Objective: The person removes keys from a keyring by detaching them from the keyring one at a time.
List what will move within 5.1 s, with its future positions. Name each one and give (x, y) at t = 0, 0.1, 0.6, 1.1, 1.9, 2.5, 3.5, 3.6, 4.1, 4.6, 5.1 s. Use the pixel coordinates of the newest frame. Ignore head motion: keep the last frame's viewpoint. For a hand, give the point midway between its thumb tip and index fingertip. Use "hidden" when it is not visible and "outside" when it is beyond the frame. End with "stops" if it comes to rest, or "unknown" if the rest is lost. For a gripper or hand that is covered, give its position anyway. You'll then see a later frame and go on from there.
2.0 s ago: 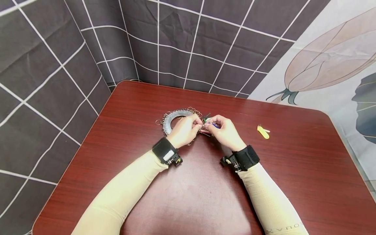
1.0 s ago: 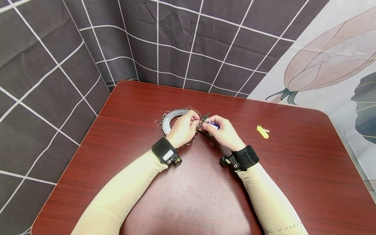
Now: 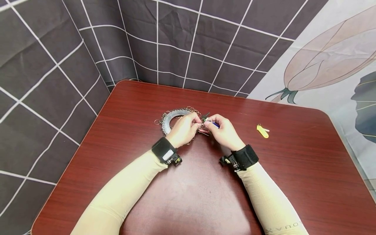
key with blue tag: (214, 124) (214, 124) (214, 124) (216, 123) (231, 129) (248, 132) (252, 136) stops
left hand: (202, 123) (202, 123) (203, 123) (204, 124) (196, 130) (190, 131) (189, 132) (189, 132) (189, 133) (192, 129) (200, 132)
right hand: (208, 124) (208, 124) (209, 125) (210, 122) (233, 128) (252, 129) (257, 134) (257, 134) (257, 133) (231, 130) (205, 135)

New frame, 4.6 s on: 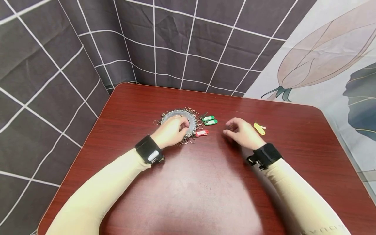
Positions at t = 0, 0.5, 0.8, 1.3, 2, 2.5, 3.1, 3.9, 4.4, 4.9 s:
key with red tag: (201, 133) (201, 134) (201, 133) (201, 134) (205, 132) (209, 129) (204, 130) stops
left hand: (190, 128) (198, 131) (197, 133) (196, 133) (196, 133) (198, 133) (195, 126) stops
right hand: (228, 129) (203, 134) (200, 135) (201, 137) (207, 134) (211, 131) (200, 131) (197, 131) (199, 128) (200, 128)

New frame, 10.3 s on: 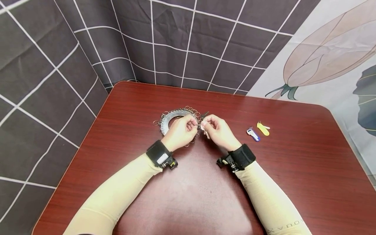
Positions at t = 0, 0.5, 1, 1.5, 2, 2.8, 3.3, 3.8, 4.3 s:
key with red tag: (205, 131) (203, 134) (201, 137) (207, 128) (203, 130) stops

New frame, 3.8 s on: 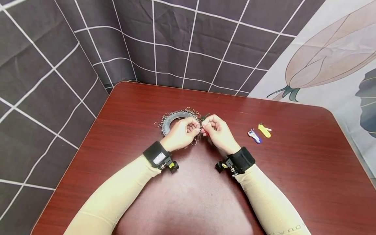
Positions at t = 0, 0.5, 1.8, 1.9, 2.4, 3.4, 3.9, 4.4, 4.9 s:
left hand: (201, 129) (198, 122) (200, 122) (199, 122) (201, 123) (197, 119) (199, 125) (198, 121) (198, 121)

